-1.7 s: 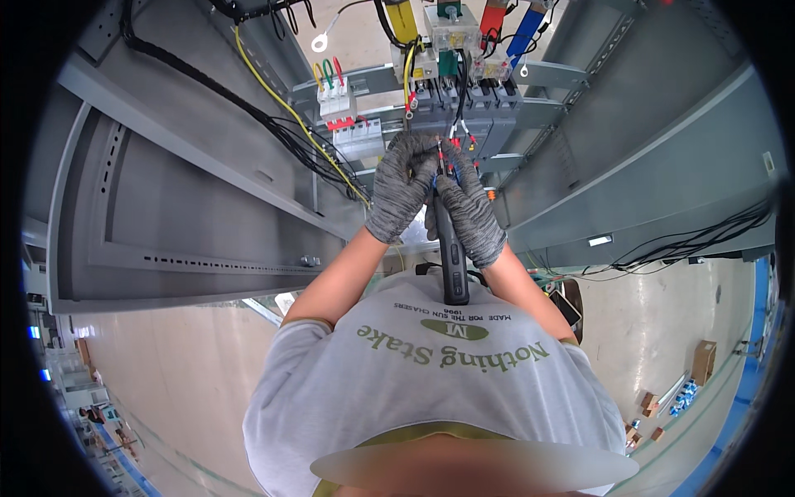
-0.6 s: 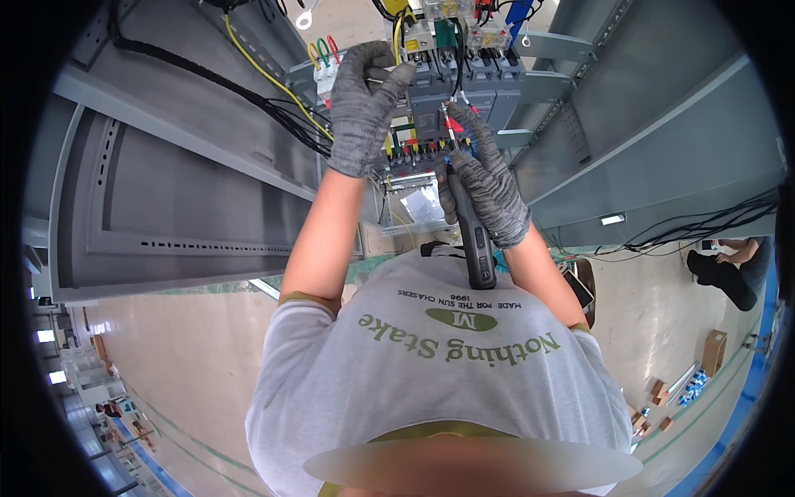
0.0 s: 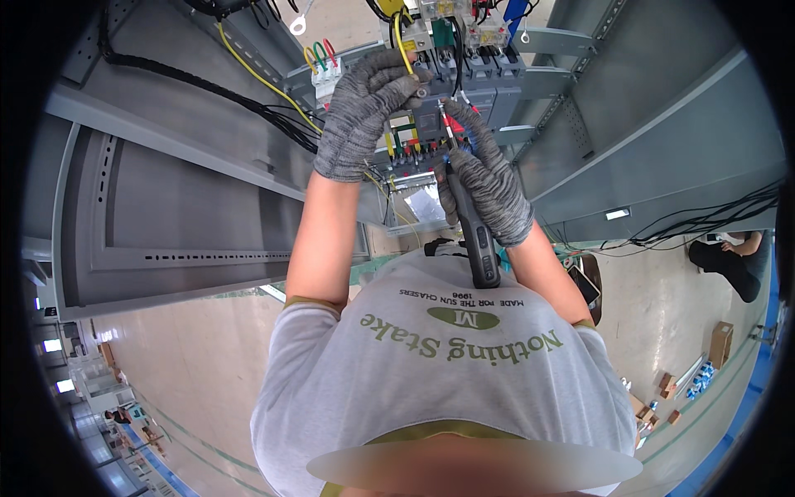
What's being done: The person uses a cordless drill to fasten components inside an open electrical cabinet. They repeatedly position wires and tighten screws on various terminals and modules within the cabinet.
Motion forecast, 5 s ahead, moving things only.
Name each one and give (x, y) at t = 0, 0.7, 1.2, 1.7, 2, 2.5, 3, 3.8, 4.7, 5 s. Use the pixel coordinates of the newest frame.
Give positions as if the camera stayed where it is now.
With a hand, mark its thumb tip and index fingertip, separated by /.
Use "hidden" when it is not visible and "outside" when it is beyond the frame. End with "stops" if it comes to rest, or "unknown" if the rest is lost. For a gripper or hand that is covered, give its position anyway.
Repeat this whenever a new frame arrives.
dark gray cordless screwdriver: (472, 224) (474, 224) (476, 222) (475, 225) (481, 223) (496, 209) (493, 199) (487, 201) (466, 198) (465, 198)
short yellow wire with ring terminal: (400, 43) (380, 33) (376, 26) (389, 48) (389, 48) (389, 48) (389, 48) (389, 48) (389, 48) (385, 22)
short black wire with white-sleeved ring terminal: hidden hidden hidden hidden (439, 76) (451, 73) (461, 57) (445, 57) (413, 40) (419, 48)
left hand: (410, 76)/(411, 56) (389, 57)/(394, 51) (373, 46)/(376, 47) (409, 76)/(404, 64) (430, 72)/(435, 68) (456, 79)/(452, 68) (473, 73)/(468, 68) (463, 79)/(455, 72) (431, 39)/(407, 31) (398, 32)/(403, 31)
right hand: (453, 157)/(449, 109) (456, 159)/(452, 109) (458, 156)/(455, 109) (457, 159)/(453, 110) (468, 154)/(464, 110) (489, 139)/(484, 101) (485, 133)/(485, 97) (473, 136)/(474, 93) (450, 140)/(450, 93) (451, 140)/(450, 95)

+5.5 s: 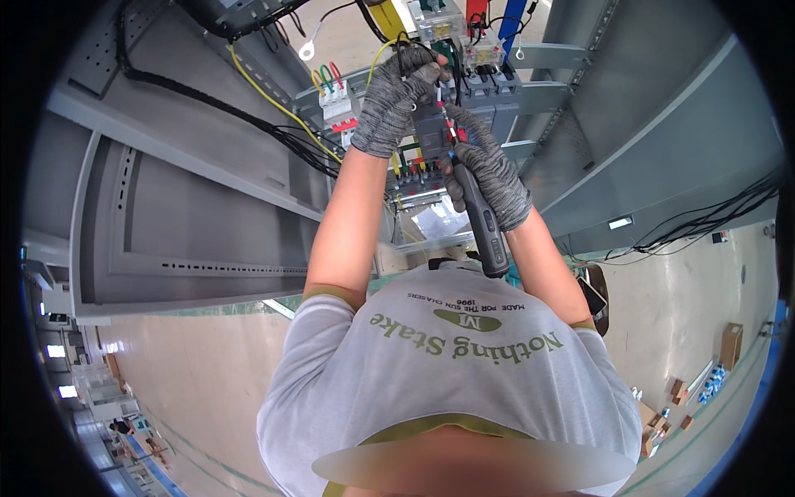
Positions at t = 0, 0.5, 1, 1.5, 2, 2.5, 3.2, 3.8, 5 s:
dark gray cordless screwdriver: (477, 211) (485, 204) (467, 192) (440, 174) (436, 166) (438, 162) (447, 159) (446, 147) (434, 152)
short black wire with white-sleeved ring terminal: (432, 60) (440, 56) (428, 52) (408, 55) (413, 50) (412, 45) (411, 52) (411, 52) hidden
left hand: (439, 66)/(441, 59) (452, 82)/(453, 79) (439, 75)/(432, 71) (420, 78)/(413, 73) (418, 71)/(412, 68) (420, 71)/(413, 66) (409, 113)/(411, 109) (463, 186)/(478, 183) (421, 74)/(408, 69)
right hand: (458, 152)/(450, 112) (468, 142)/(453, 111) (450, 128)/(444, 96) (427, 115)/(429, 85) (424, 103)/(419, 94) (425, 99)/(421, 96) (426, 93)/(421, 90) (444, 129)/(430, 137) (432, 146)/(422, 147)

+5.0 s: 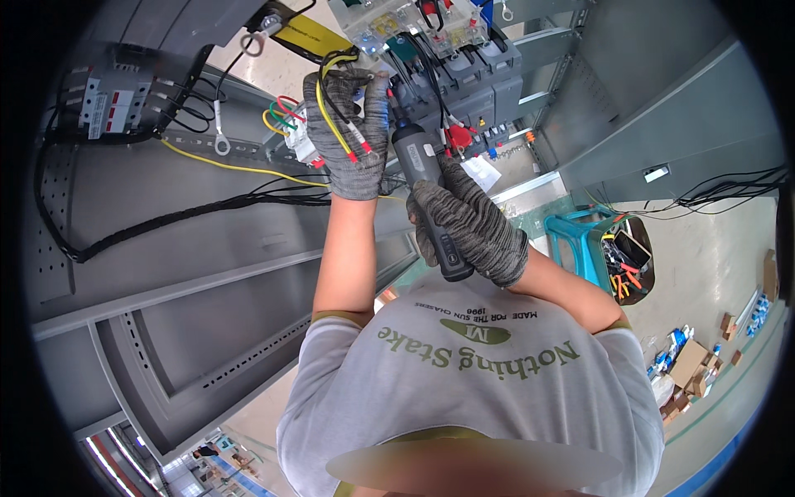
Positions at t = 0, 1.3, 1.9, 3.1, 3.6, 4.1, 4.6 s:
dark gray cordless screwdriver: (427, 186) (429, 191) (428, 187) (426, 183) (484, 196) (486, 233) (440, 208)
left hand: (384, 80)/(365, 79) (370, 77)/(350, 67) (367, 73)/(349, 65) (379, 61)/(363, 62) (403, 56)/(368, 48) (345, 80)/(336, 65) (405, 161)/(417, 133)
right hand: (421, 185)/(412, 178) (430, 193)/(411, 173) (426, 191)/(410, 169) (405, 193)/(410, 155) (465, 206)/(467, 180) (477, 250)/(469, 227) (431, 211)/(423, 202)

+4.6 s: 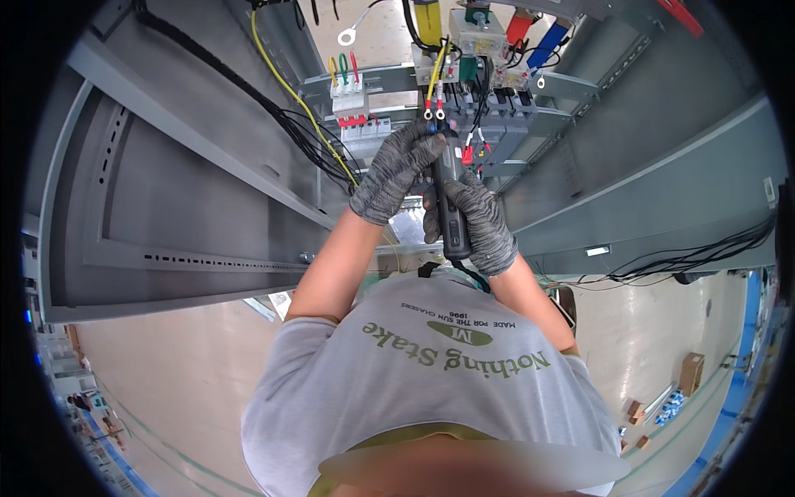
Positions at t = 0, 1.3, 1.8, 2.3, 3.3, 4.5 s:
dark gray cordless screwdriver: (450, 189) (440, 168) (434, 166) (431, 166) (438, 211) (502, 271)
left hand: (442, 141)/(451, 130) (427, 89)/(430, 78) (428, 91)/(426, 76) (423, 89)/(423, 77) (411, 128)/(415, 113) (402, 91)/(410, 83)
right hand: (449, 184)/(435, 180) (437, 177)/(433, 156) (432, 179)/(426, 164) (429, 180)/(426, 152) (436, 195)/(433, 167) (490, 209)/(483, 168)

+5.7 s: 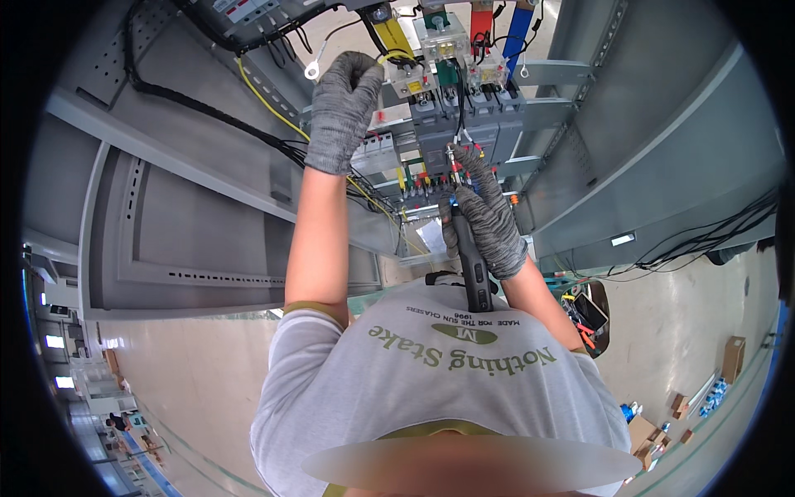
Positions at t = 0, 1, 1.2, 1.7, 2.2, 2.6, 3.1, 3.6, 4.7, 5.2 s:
dark gray cordless screwdriver: (471, 257) (480, 248) (477, 243) (470, 245) (470, 249) (457, 244) (459, 243) (466, 249) (486, 246) (455, 237)
short yellow wire with ring terminal: (385, 55) (397, 31) (396, 43) (393, 76) stops
left hand: (377, 68)/(376, 69) (410, 56)/(405, 42) (397, 81)/(392, 51) (392, 102)/(392, 94) (388, 116)/(389, 111) (395, 120)/(400, 107) (374, 110)/(376, 102) (401, 120)/(382, 108) (411, 126)/(412, 113) (409, 122)/(409, 110)
right hand: (456, 198)/(450, 158) (468, 184)/(464, 143) (466, 181)/(463, 142) (456, 186)/(452, 148) (454, 192)/(447, 154) (434, 184)/(425, 147) (439, 183)/(431, 145) (448, 189)/(438, 150) (459, 182)/(440, 143) (430, 167)/(419, 133)

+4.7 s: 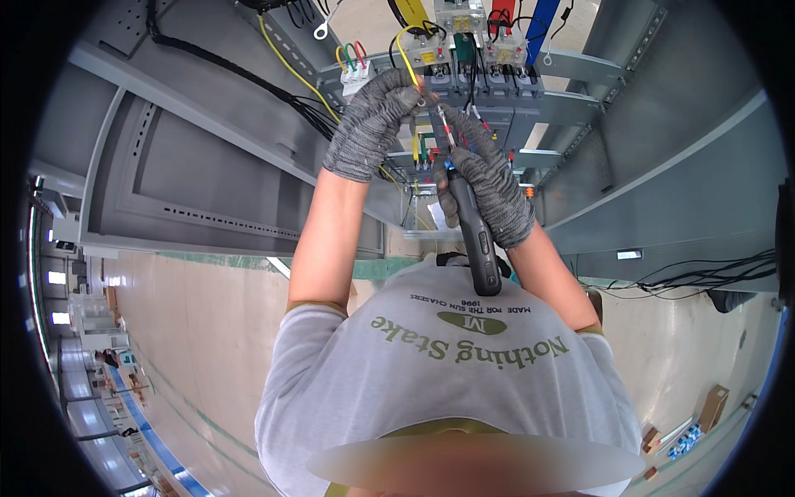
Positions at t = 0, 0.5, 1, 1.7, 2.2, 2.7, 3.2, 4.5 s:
dark gray cordless screwdriver: (473, 226) (443, 211) (436, 205) (434, 205) (429, 193) (422, 182) (412, 164) (423, 148)
left hand: (414, 94)/(420, 82) (415, 91)/(418, 79) (409, 93)/(410, 79) (405, 83)/(411, 73) (408, 78)/(413, 69) (416, 95)/(414, 74) (411, 75)/(404, 62) (414, 179)/(436, 176)
right hand: (455, 156)/(443, 115) (428, 137)/(425, 103) (423, 132)/(421, 103) (421, 133)/(419, 106) (422, 125)/(426, 99) (420, 118)/(428, 95) (414, 102)/(414, 98) (418, 150)/(408, 145)

